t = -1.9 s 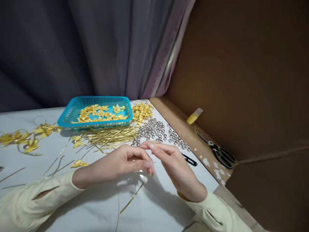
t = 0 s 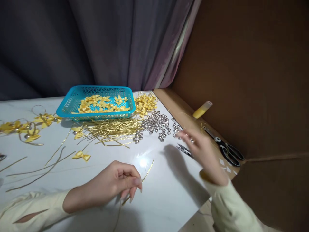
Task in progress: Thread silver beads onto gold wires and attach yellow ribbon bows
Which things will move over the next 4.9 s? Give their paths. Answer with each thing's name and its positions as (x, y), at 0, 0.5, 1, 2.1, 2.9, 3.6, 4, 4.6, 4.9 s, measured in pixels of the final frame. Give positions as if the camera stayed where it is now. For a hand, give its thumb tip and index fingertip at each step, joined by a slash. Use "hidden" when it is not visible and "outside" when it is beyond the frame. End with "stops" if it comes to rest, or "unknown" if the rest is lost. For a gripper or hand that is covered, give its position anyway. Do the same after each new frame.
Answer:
thin sewing needle: (143, 179) (139, 174) (137, 174) hidden hidden hidden (118, 153) (119, 147) (119, 146)
short yellow thread: (202, 125) hidden hidden (140, 184) (137, 164) (123, 158) (126, 162) (129, 166) (129, 168)
left hand: (146, 182)/(138, 192) (139, 176)/(134, 188) (137, 176)/(132, 188) (115, 170)/(125, 179) (118, 159)/(124, 167) (120, 156)/(121, 169) (115, 153)/(118, 168) (115, 152)/(115, 165) (115, 151)/(115, 166)
right hand: (179, 136)/(178, 141) (195, 121)/(195, 119) unknown

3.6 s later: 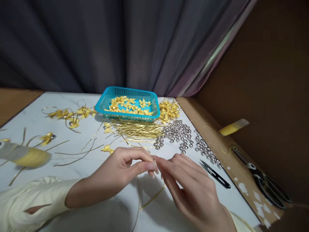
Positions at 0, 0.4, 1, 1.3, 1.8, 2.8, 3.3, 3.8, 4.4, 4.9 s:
thin sewing needle: hidden (154, 159) (154, 152) (153, 151) (153, 152) (154, 151) (160, 156) (156, 156) (156, 168) (153, 173)
short yellow thread: (157, 165) (159, 169) (162, 175) (162, 176) (161, 176) (161, 174) (162, 175) (150, 168) (148, 179) (148, 178)
left hand: (155, 163)/(155, 176) (152, 159)/(154, 174) (149, 157)/(149, 170) (149, 156)/(147, 171) (148, 157)/(146, 171) (146, 155)/(148, 162) (150, 144)/(146, 155) (147, 150)/(138, 155) (139, 164)/(124, 162) (138, 169)/(122, 166)
right hand: (164, 171)/(153, 162) (166, 169)/(156, 160) (167, 167)/(156, 159) (167, 166)/(157, 157) (167, 167)/(157, 157) (165, 163)/(157, 153) (165, 160)/(162, 167) (159, 160)/(154, 169) (159, 172)/(157, 186) (157, 172)/(156, 186)

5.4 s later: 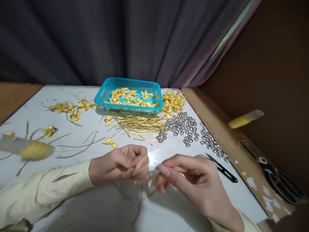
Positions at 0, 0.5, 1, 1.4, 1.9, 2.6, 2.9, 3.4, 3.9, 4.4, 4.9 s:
thin sewing needle: (155, 164) (156, 166) (152, 170) (152, 171) (157, 159) (163, 146) (164, 145) (157, 153) (159, 153) (158, 152) (163, 144)
short yellow thread: (145, 164) (143, 151) (143, 154) (143, 155) (144, 155) (146, 150) (139, 154) (137, 152) (135, 154) (135, 154) (137, 156)
left hand: (143, 162)/(133, 169) (148, 161)/(135, 161) (148, 164)/(136, 164) (148, 164)/(136, 164) (149, 165)/(136, 163) (151, 154)/(143, 153) (154, 146)/(154, 152) (152, 145)/(149, 149) (152, 146)/(147, 151) (152, 147)/(148, 152) (153, 149)/(149, 154)
right hand: (160, 169)/(158, 184) (162, 171)/(166, 186) (157, 170)/(156, 185) (156, 170)/(157, 185) (155, 168)/(155, 185) (167, 152)/(163, 159) (168, 151)/(165, 160) (162, 158)/(160, 169) (164, 156)/(164, 169) (162, 154)/(162, 168) (167, 151)/(163, 158)

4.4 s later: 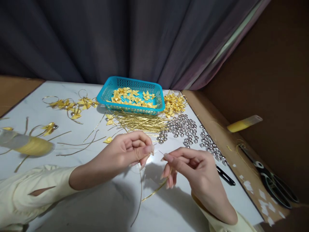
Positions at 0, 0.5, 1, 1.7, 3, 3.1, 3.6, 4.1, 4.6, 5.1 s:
thin sewing needle: (161, 153) (166, 145) (166, 145) (159, 151) (158, 150) (158, 150) (157, 150) (157, 150) (153, 150) (150, 147)
short yellow thread: (138, 154) (140, 156) (173, 173) (178, 180) (168, 179) (168, 179) (167, 178) (167, 177) (164, 171) (163, 158)
left hand: (155, 147)/(151, 152) (156, 149)/(152, 154) (157, 156)/(157, 163) (154, 150)/(153, 158) (148, 150)/(150, 157) (148, 150)/(149, 158) (148, 151)/(148, 159) (147, 150)/(150, 158) (143, 153)/(147, 158) (145, 149)/(145, 158)
right hand: (165, 155)/(165, 168) (170, 152)/(166, 159) (171, 150)/(168, 157) (163, 153)/(161, 163) (164, 152)/(160, 164) (163, 152)/(160, 164) (162, 152)/(160, 165) (162, 152)/(160, 164) (158, 155)/(159, 164) (155, 148)/(158, 153)

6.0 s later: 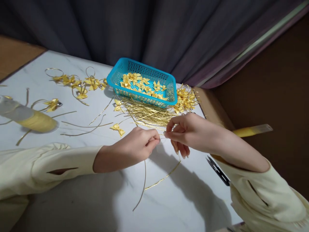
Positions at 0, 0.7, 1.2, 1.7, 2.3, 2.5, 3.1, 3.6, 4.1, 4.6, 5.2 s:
thin sewing needle: (162, 136) (162, 136) (163, 135) (173, 134) (181, 139) stops
short yellow thread: (177, 150) (181, 152) (183, 154) (189, 154) (197, 160) (195, 159) stops
left hand: (154, 141)/(153, 150) (157, 138)/(158, 146) (158, 136)/(160, 143) (161, 136)/(163, 143) (168, 141)/(168, 149) (167, 140)/(168, 148) (167, 140)/(168, 148) (167, 140)/(167, 149) (167, 141)/(166, 149) (167, 141)/(167, 150) (168, 141)/(169, 149)
right hand: (167, 137)/(171, 142) (169, 138)/(169, 149) (170, 139)/(169, 150) (179, 138)/(180, 150) (186, 145)/(188, 157) (187, 146)/(188, 160) (185, 145)/(186, 159) (185, 144)/(186, 159) (185, 146)/(188, 161) (186, 147)/(189, 162) (185, 144)/(186, 158)

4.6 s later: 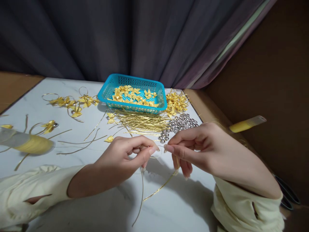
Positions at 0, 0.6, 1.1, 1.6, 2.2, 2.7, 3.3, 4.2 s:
thin sewing needle: (162, 146) (162, 146) (161, 145) (161, 145) (163, 145) (161, 144) (164, 143) (171, 142)
short yellow thread: (178, 163) (177, 162) (176, 162) (176, 162) (178, 162) (175, 162) (178, 161) (187, 164)
left hand: (153, 149)/(154, 157) (154, 148)/(156, 157) (156, 147)/(158, 156) (158, 147)/(159, 154) (156, 147)/(158, 151) stops
right hand: (168, 152)/(171, 167) (167, 150)/(169, 164) (166, 148)/(168, 162) (168, 152)/(172, 166) (168, 148)/(172, 164) (170, 151)/(172, 166) (168, 149)/(173, 165) (172, 149)/(180, 159)

